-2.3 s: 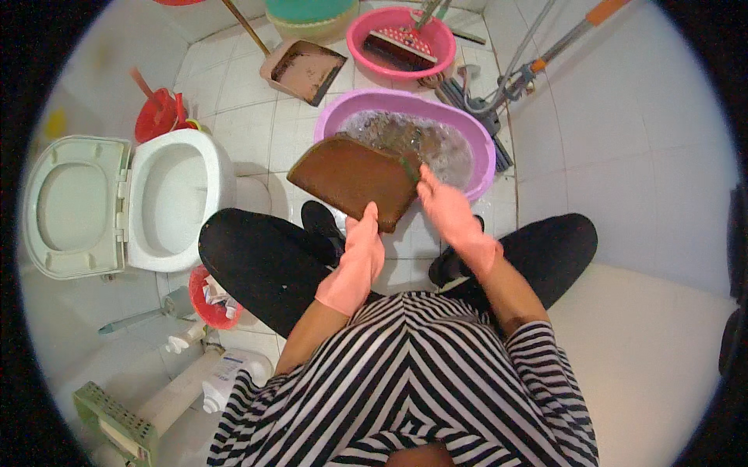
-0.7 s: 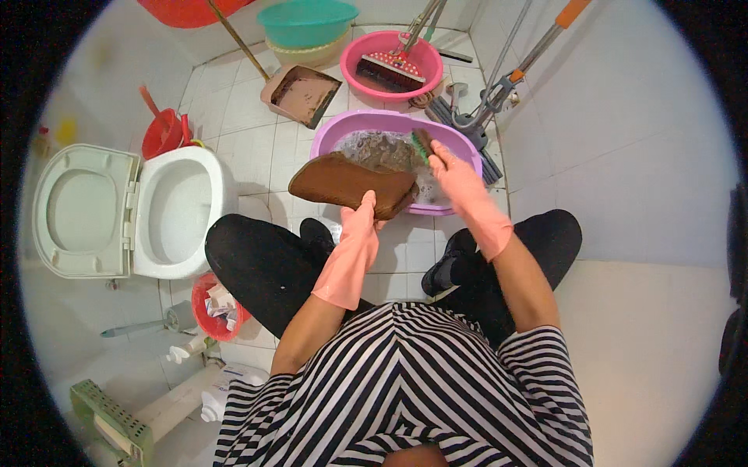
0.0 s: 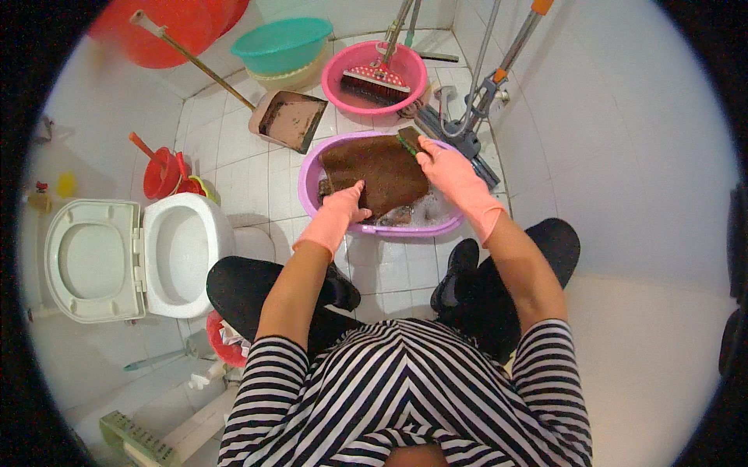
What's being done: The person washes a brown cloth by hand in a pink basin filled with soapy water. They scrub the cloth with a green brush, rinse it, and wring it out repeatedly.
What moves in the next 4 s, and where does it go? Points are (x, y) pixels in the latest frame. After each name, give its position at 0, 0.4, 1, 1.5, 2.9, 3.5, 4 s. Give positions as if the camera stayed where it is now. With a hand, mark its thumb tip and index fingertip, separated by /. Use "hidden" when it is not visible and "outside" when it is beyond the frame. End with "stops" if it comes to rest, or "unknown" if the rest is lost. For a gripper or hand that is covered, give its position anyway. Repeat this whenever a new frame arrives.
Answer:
brown cloth: (376, 172) (373, 183) (383, 187) (385, 193) (375, 210) (375, 210) (351, 231)
green scrub brush: (409, 142) (388, 141) (400, 169) hidden (395, 183) (345, 235) (343, 223)
oval purple-pink basin: (386, 183) (386, 183) (386, 183) (386, 183) (376, 198) (353, 239) (351, 245)
left hand: (370, 211)/(358, 183) (372, 185)/(365, 144) (382, 214)/(370, 179) (381, 219)/(370, 195) (418, 245)/(420, 242) (347, 293)/(349, 293) (355, 249)/(333, 235)
right hand: (419, 159)/(419, 143) (398, 165)/(399, 146) (406, 190)/(406, 169) (410, 198)/(407, 175) (419, 193)/(405, 167) (371, 233)/(347, 212) (368, 244)/(360, 215)

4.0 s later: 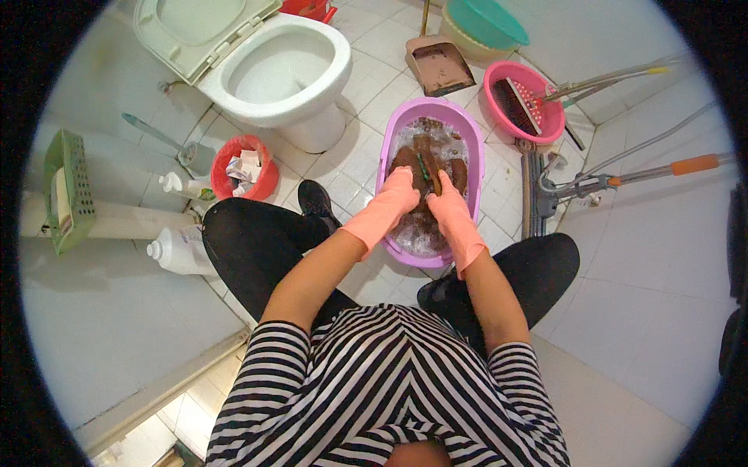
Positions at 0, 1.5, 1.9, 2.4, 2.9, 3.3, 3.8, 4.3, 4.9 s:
brown cloth: (424, 177) (418, 191) (404, 189) (422, 184) (421, 185) (414, 190) (403, 187) (420, 164) (433, 122)
green scrub brush: (428, 166) (404, 175) (397, 172) (384, 179) (408, 171) (446, 156) (398, 154) (413, 154) (450, 152)
left hand: (415, 193)/(407, 168) (383, 165)/(390, 165) (365, 164)/(368, 161) (356, 161)/(365, 165) (391, 165)/(383, 161) (370, 155)/(375, 157) (362, 151)/(365, 153) (390, 89)/(398, 92) (433, 32)/(432, 37)
right hand: (432, 197)/(443, 173) (421, 199)/(429, 184) (414, 191)/(420, 176) (395, 202)/(402, 182) (411, 197)/(414, 187) (444, 175)/(449, 165) (423, 175)/(428, 164) (424, 187)/(435, 171) (450, 182)/(458, 170)

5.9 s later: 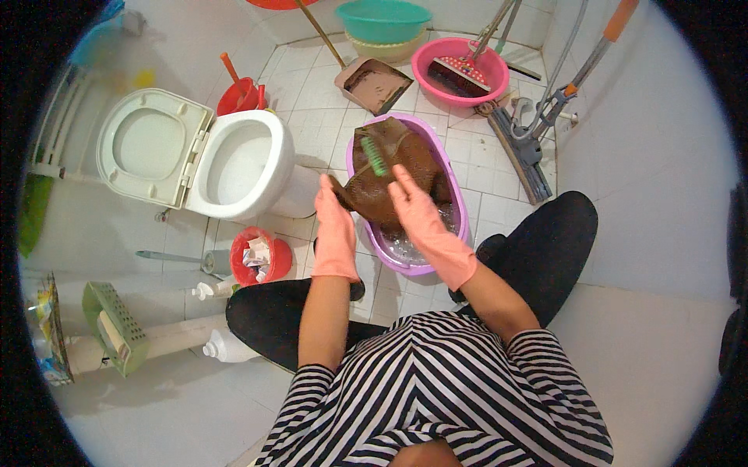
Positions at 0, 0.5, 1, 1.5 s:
brown cloth: (386, 177) (368, 176) (370, 118) (420, 112)
green scrub brush: (375, 156) (411, 149) (432, 150) hidden
left hand: (329, 176)/(338, 175) (321, 155)/(323, 153) (310, 45)/(307, 46) outside
right hand: (399, 188)/(403, 169) (418, 178)/(422, 165) (443, 178)/(445, 166) (453, 167)/(442, 183)

